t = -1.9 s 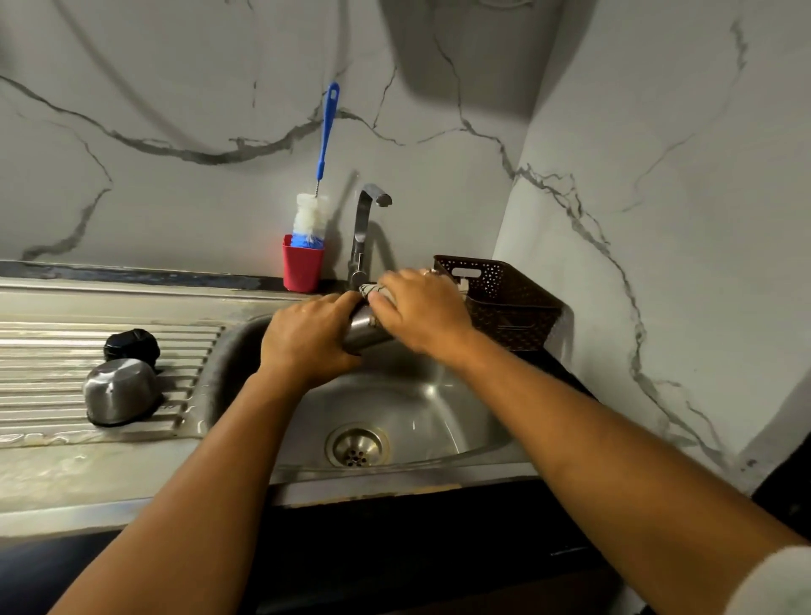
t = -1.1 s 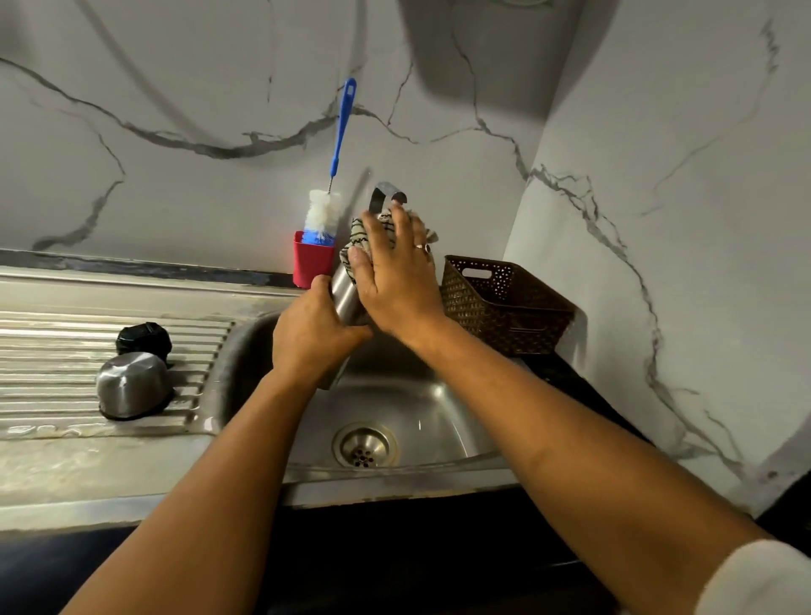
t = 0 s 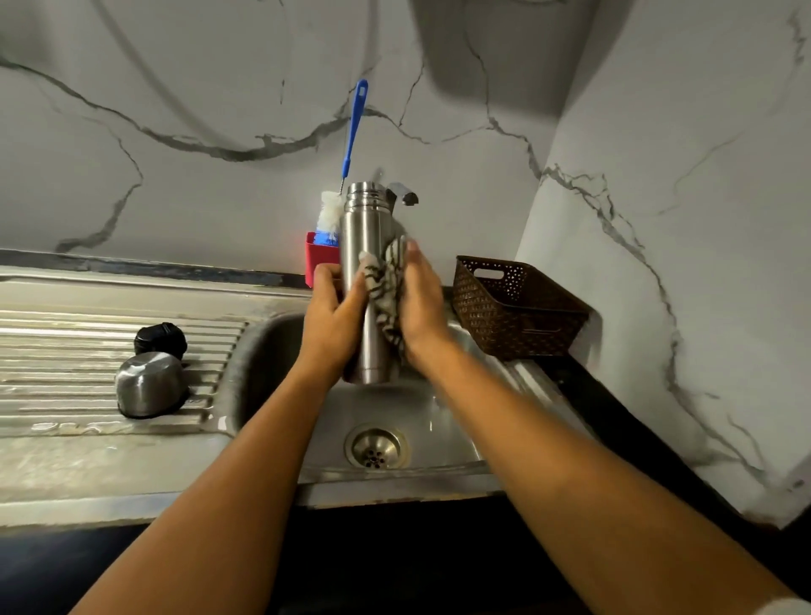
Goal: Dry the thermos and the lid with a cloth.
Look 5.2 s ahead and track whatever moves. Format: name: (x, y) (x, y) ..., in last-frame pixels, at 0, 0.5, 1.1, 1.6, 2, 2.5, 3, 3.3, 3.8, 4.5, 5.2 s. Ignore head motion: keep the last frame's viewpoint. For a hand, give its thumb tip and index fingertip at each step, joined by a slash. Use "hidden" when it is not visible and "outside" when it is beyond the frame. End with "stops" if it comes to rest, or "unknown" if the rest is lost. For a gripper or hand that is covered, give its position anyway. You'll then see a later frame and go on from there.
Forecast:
stainless steel thermos: (367, 284) (358, 292) (333, 310) (332, 302) (323, 282) (225, 246) (210, 265) stops
checkered cloth: (385, 292) (365, 287) (348, 295) (356, 303) (354, 377) (320, 325) (304, 327) (306, 326) (320, 332) (408, 334) (367, 341)
black thermos stopper: (161, 340) (161, 340) (161, 340) (161, 340) (161, 340) (161, 340) (161, 340) (161, 340) (144, 329) (385, 339) (388, 334)
left hand: (371, 269)/(358, 277) (332, 251)/(373, 275) (315, 274)/(350, 285) (337, 258)/(345, 282) (343, 253)/(313, 256) (263, 242)/(215, 220) (241, 268)/(197, 239) (231, 282)/(182, 253) (155, 334)/(130, 321) (383, 302)/(388, 320) (350, 308)/(376, 325)
right hand: (403, 242)/(378, 250) (397, 248)/(387, 272) (354, 304)/(366, 277) (358, 292)/(348, 290) (366, 338)/(330, 338) (347, 306)/(319, 307) (332, 298)/(309, 294) (332, 294)/(310, 293) (346, 294)/(320, 300) (411, 299)/(394, 301) (368, 324)/(366, 298)

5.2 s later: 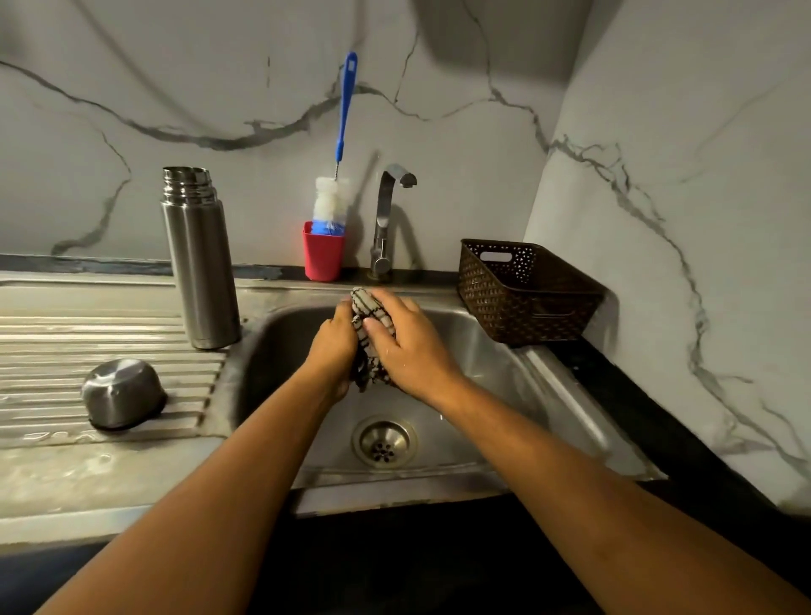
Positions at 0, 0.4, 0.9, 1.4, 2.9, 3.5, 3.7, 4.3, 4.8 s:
checkered cloth: (367, 334) (407, 314) (416, 327) (403, 317) (400, 312) (408, 333) (394, 354) (401, 324) (365, 319)
black thermos stopper: (388, 326) (390, 323) (396, 329) hidden (383, 304) (388, 303) (380, 300) (385, 330) hidden
left hand: (349, 300)/(378, 317) (386, 281)/(395, 296) (393, 287)/(402, 301) (380, 275)/(385, 289) (360, 267)/(394, 275) (407, 304)/(392, 294) (370, 287)/(377, 287) (363, 286)/(395, 309) (350, 293)/(371, 314)
right hand: (367, 316)/(365, 289) (394, 269)/(394, 279) (392, 281)/(381, 299) (385, 273)/(377, 293) (397, 265)/(377, 282) (417, 294)/(397, 301) (409, 312)/(390, 322) (386, 267)/(372, 290) (363, 285)/(358, 275)

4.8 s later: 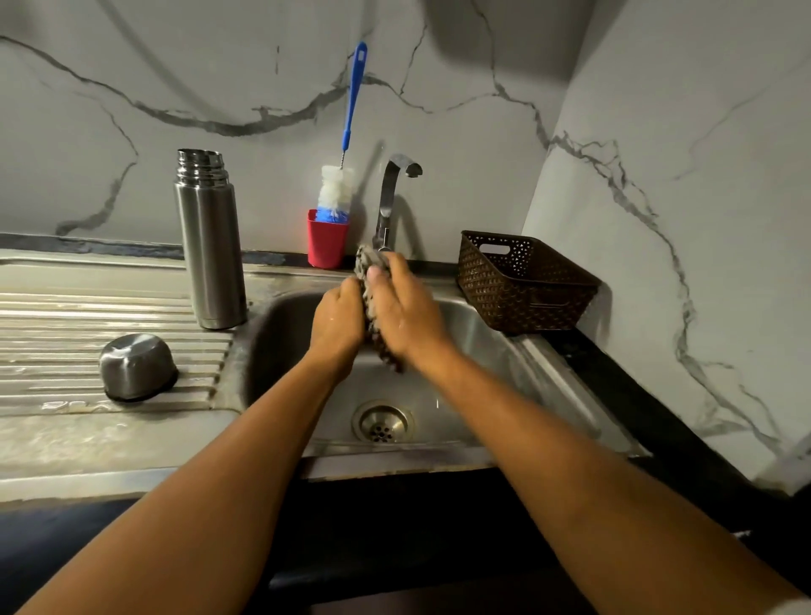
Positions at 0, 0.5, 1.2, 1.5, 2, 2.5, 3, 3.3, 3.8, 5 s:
checkered cloth: (371, 302) (358, 295) (395, 305) (370, 298) (370, 286) (385, 317) (388, 310) (370, 317) (301, 341) (352, 317)
black thermos stopper: hidden hidden (386, 312) (354, 291) (360, 295) (367, 299) (374, 304) (358, 296) (224, 313) hidden
steel cup lid: (137, 366) (137, 366) (137, 366) (137, 366) (137, 366) (137, 366) (137, 366) (137, 366) (137, 366) (233, 302)
left hand: (356, 276)/(376, 298) (347, 282)/(358, 303) (374, 269)/(395, 289) (325, 263)/(353, 289) (343, 264)/(363, 289) (366, 274)/(377, 303) (353, 260)/(376, 292) (336, 259)/(340, 293) (237, 302)/(218, 286) (257, 265)/(238, 290)
right hand: (371, 269)/(365, 260) (359, 286)/(348, 271) (387, 260)/(366, 275) (380, 281)/(355, 278) (370, 259)/(362, 252) (386, 280)/(370, 284) (391, 275)/(359, 281) (374, 286)/(352, 294) (308, 314)/(304, 314) (383, 281)/(351, 287)

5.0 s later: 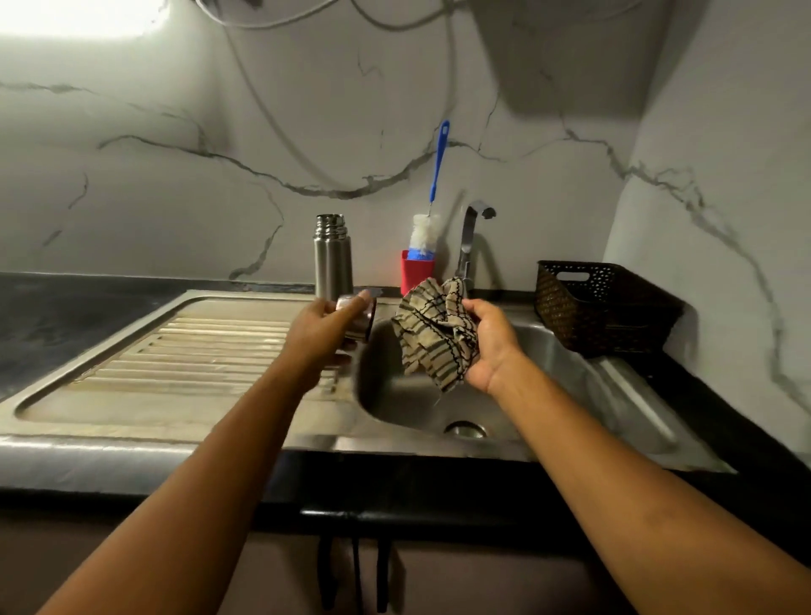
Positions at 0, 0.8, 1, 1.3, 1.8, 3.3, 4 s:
checkered cloth: (436, 332) (494, 314) (492, 354) (490, 321) (501, 343) (474, 327) (507, 344)
steel cup lid: (355, 317) (472, 318) (469, 316) (471, 322) (476, 316) (461, 336) (454, 336)
left hand: (369, 293)/(354, 312) (466, 292)/(483, 323) (476, 293)/(468, 314) (466, 280)/(492, 321) (471, 285)/(481, 303) (463, 290)/(482, 323) (444, 290)/(466, 328)
right hand: (460, 304)/(435, 308) (478, 309)/(488, 296) (472, 327)/(471, 341) (484, 319)/(492, 307) (486, 318)/(503, 321) (474, 331)/(466, 317) (515, 334)/(502, 343)

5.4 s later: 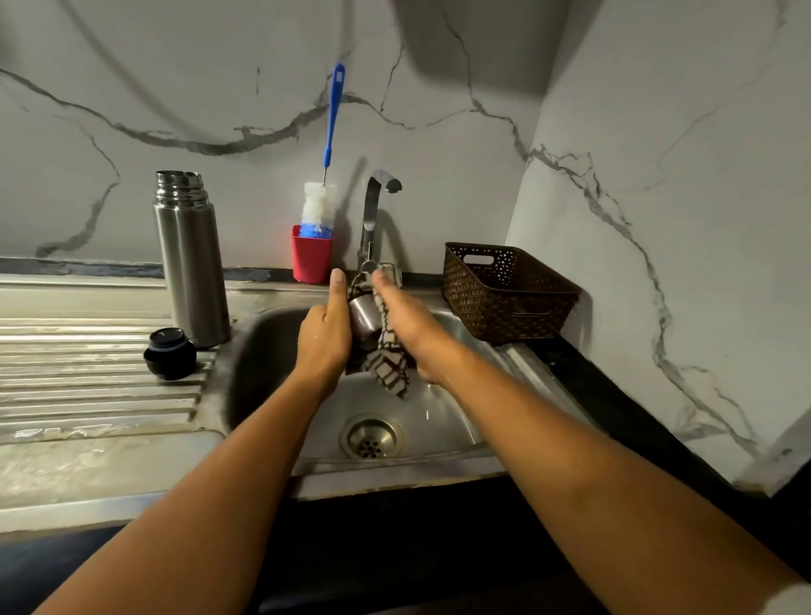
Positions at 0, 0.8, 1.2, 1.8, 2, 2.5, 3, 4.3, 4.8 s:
checkered cloth: (388, 342) (420, 313) (376, 329) (396, 316) (394, 333) (414, 322) (430, 352) (398, 316) (388, 357)
steel cup lid: (365, 317) (376, 323) (361, 348) hidden hidden hidden (418, 330) hidden (365, 300)
left hand: (338, 268)/(371, 312) (377, 315)/(384, 322) (371, 336)/(385, 332) (395, 319)/(405, 322) (393, 322)/(405, 325) (396, 303)/(413, 322) (411, 322)/(428, 329) (391, 310)/(409, 318) (377, 315)/(380, 320)
right hand: (373, 271)/(359, 300) (441, 266)/(415, 282) (374, 345)/(370, 313) (398, 317)/(390, 302) (395, 320)/(386, 302) (414, 291)/(405, 301) (430, 300)/(423, 318) (396, 284)/(387, 298) (388, 310)/(377, 321)

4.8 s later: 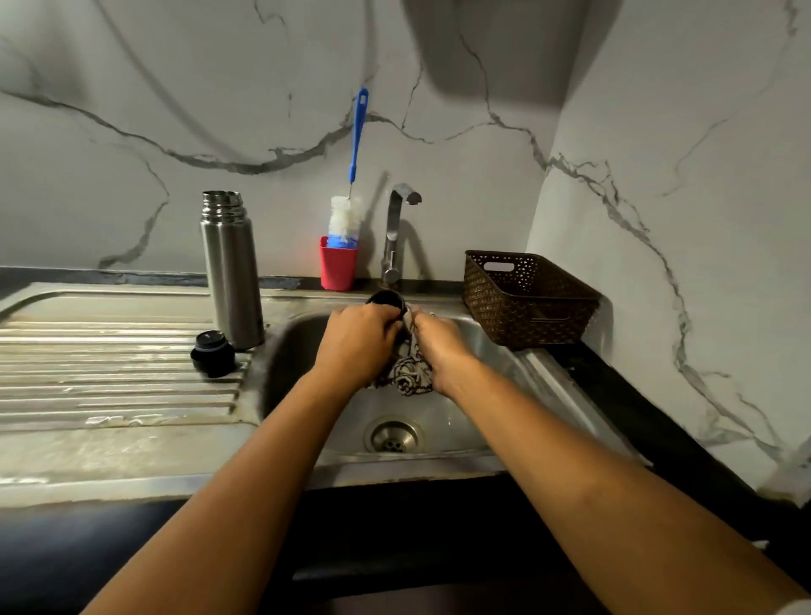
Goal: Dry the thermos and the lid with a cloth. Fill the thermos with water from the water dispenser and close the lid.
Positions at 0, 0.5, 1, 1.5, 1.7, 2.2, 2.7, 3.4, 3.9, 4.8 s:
stainless steel thermos: (232, 271) (232, 271) (232, 271) (232, 271) (232, 271) (232, 271) (232, 271) (232, 271) (230, 270) (383, 35)
checkered cloth: (408, 359) (349, 365) (342, 344) (444, 320) (479, 299) (538, 255) (523, 301) (520, 296) stops
steel cup lid: (387, 306) (234, 367) (218, 377) (202, 387) (202, 387) (202, 387) (202, 387) (202, 387) (202, 387) hidden
left hand: (397, 319)/(400, 324) (213, 367)/(221, 377) (288, 323)/(276, 323) (425, 307)/(428, 310) (469, 284)/(457, 289) (541, 180)/(518, 241) (544, 220)/(536, 270) (314, 214)/(318, 233) (186, 220)/(194, 235) outside
right hand: (408, 314)/(398, 326) (346, 321)/(353, 330) (355, 310)/(336, 319) (451, 306)/(444, 309) (481, 277)/(497, 281) (543, 244)/(553, 237) (527, 272)/(526, 277) (313, 240)/(322, 245) (203, 261)/(251, 240) outside

